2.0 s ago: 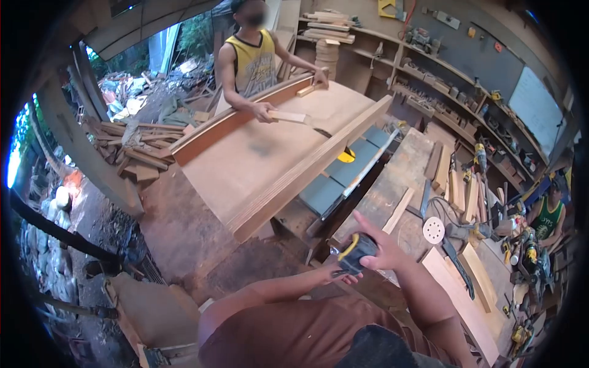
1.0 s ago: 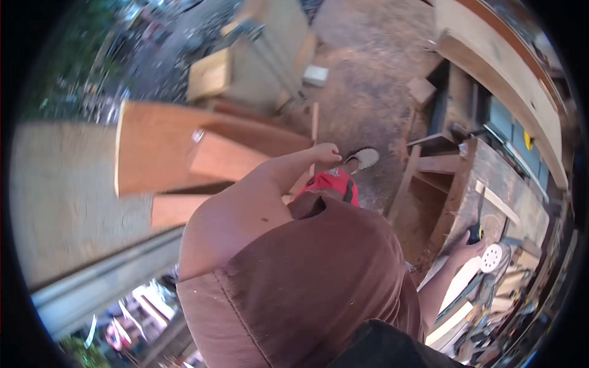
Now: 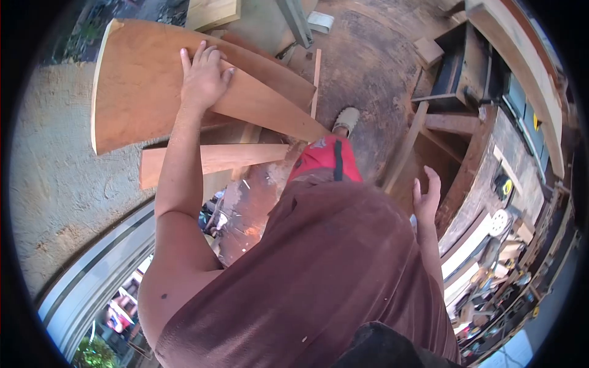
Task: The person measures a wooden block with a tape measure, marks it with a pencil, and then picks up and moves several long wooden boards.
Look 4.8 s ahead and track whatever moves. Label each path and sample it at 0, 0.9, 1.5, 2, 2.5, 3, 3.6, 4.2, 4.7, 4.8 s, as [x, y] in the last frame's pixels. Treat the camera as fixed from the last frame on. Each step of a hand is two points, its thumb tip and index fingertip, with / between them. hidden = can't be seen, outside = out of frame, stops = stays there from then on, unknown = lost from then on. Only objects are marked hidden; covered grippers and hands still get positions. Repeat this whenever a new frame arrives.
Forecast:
yellow and black tape measure: [503, 187] [503, 187] [503, 187] [504, 187] [460, 208] [469, 200] [433, 188] [418, 222] [458, 110] [465, 99]
long thick reddish wooden plank with white end mark: [260, 104] [383, 125] [468, 159] [482, 146] [485, 149] [465, 160] [468, 154] stops
left hand: [231, 67]/[223, 51] [431, 144]/[456, 126] [501, 169]/[512, 205] [511, 170]/[517, 196] [516, 174]/[526, 194] [489, 182]/[503, 181] [445, 192]/[445, 181] [516, 173]/[513, 180] [478, 143]/[469, 139] [482, 132]/[473, 126]
right hand: [416, 179]/[426, 166] [424, 242]/[435, 239] [503, 197]/[510, 202] [501, 178]/[511, 190] [471, 229]/[471, 217] [477, 208]/[478, 207] [430, 184]/[449, 196] [410, 213]/[428, 217] [476, 160]/[469, 160] [480, 189]/[472, 185]

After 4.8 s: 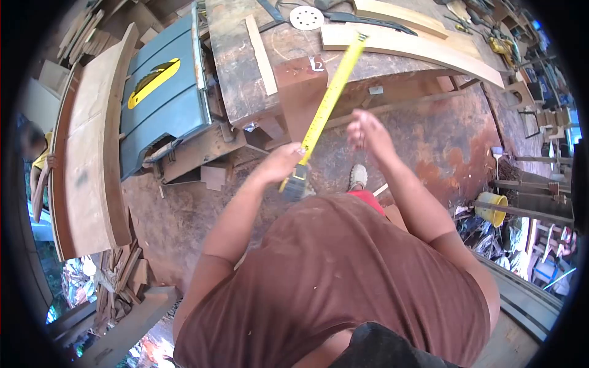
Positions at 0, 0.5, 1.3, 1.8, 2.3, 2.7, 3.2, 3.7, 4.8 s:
yellow and black tape measure: [294, 184] [195, 162] [177, 155] [192, 177] [256, 212] [265, 207] [267, 198] [328, 44] [302, 53]
left hand: [304, 147]/[304, 155] [221, 130]/[218, 136] [200, 125]/[194, 135] [219, 150]/[213, 152] [279, 190]/[278, 185] [275, 186]/[281, 173] [254, 166]/[274, 161] [266, 212]/[265, 213] [334, 207]/[336, 211]
right hand: [358, 115]/[351, 114] [344, 87]/[339, 79] [323, 83]/[324, 80] [351, 77]/[346, 75] [356, 82]/[351, 71] [283, 175]/[273, 162] [274, 189]/[263, 161] [308, 65]/[316, 38] [299, 84]/[276, 61]

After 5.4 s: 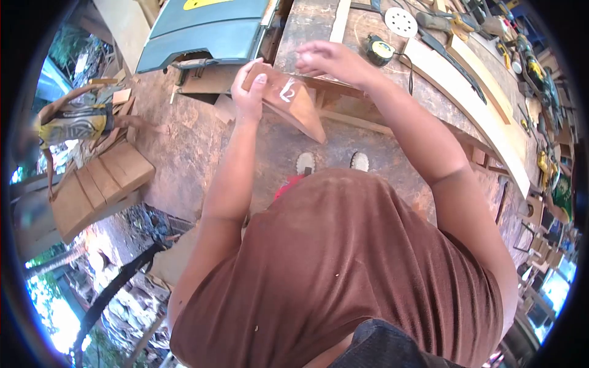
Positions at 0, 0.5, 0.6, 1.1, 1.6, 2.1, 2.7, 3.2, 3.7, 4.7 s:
long thick reddish wooden plank with white end mark: [293, 107] [290, 104] [291, 103] [306, 100] [308, 94] [298, 94] [290, 95] [305, 99] [343, 124] [521, 219]
left hand: [264, 73]/[259, 58] [259, 65]/[248, 56] [267, 64]/[253, 55] [291, 58]/[273, 49] [294, 54]/[279, 44] [277, 57]/[268, 44] [266, 64]/[268, 48] [274, 64]/[282, 45] [315, 129]/[310, 116] [533, 253]/[530, 238]
right hand: [301, 63]/[297, 53] [281, 96]/[301, 58] [286, 87]/[307, 58] [308, 79]/[328, 49] [329, 53]/[326, 51] [326, 62]/[321, 63] [304, 78]/[303, 76] [290, 85]/[285, 41] [334, 124]/[334, 83] [486, 243]/[495, 240]

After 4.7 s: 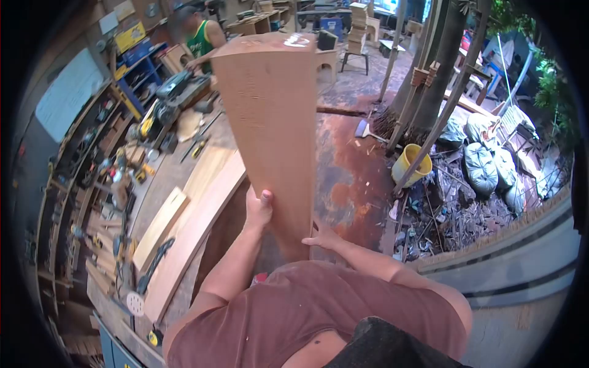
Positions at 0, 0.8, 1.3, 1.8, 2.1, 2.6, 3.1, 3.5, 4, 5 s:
long thick reddish wooden plank with white end mark: [279, 156] [302, 43] [317, 43] [314, 30] [317, 27] [309, 27] [299, 29] [316, 36] [349, 46] [364, 70]
left hand: [267, 193]/[271, 173] [289, 39]/[298, 40] [288, 26]/[295, 28] [292, 20]/[294, 18] [302, 17]/[304, 16] [307, 18]/[310, 15] [305, 22]/[307, 21] [323, 25]/[322, 24] [353, 38]/[347, 36] [381, 70]/[363, 72]
right hand: [302, 239]/[305, 210] [337, 57]/[339, 48] [380, 68]/[372, 76] [365, 44]/[364, 46] [365, 40]/[363, 42] [364, 35]/[362, 36] [347, 34]/[345, 37] [333, 38]/[332, 42] [334, 42]/[335, 47] unknown

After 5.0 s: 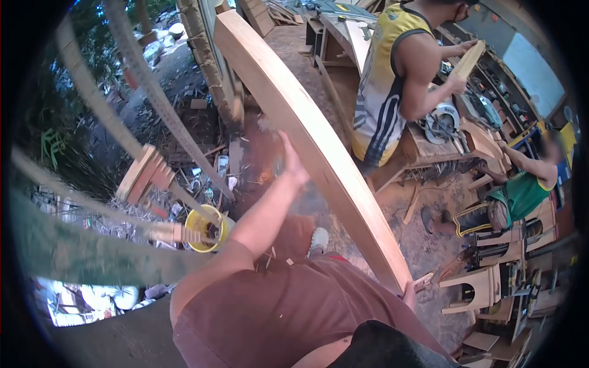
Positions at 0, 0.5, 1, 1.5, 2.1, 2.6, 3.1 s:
long thick reddish wooden plank with white end mark: [315, 147] [297, 83] [312, 52] [333, 47] [341, 48] [338, 47] [329, 49]
left hand: [278, 129]/[314, 123] [276, 63]/[291, 69] [306, 40]/[312, 48] [330, 34]/[330, 41] [337, 32]/[338, 38] [334, 32]/[335, 39] [329, 29]/[334, 36]

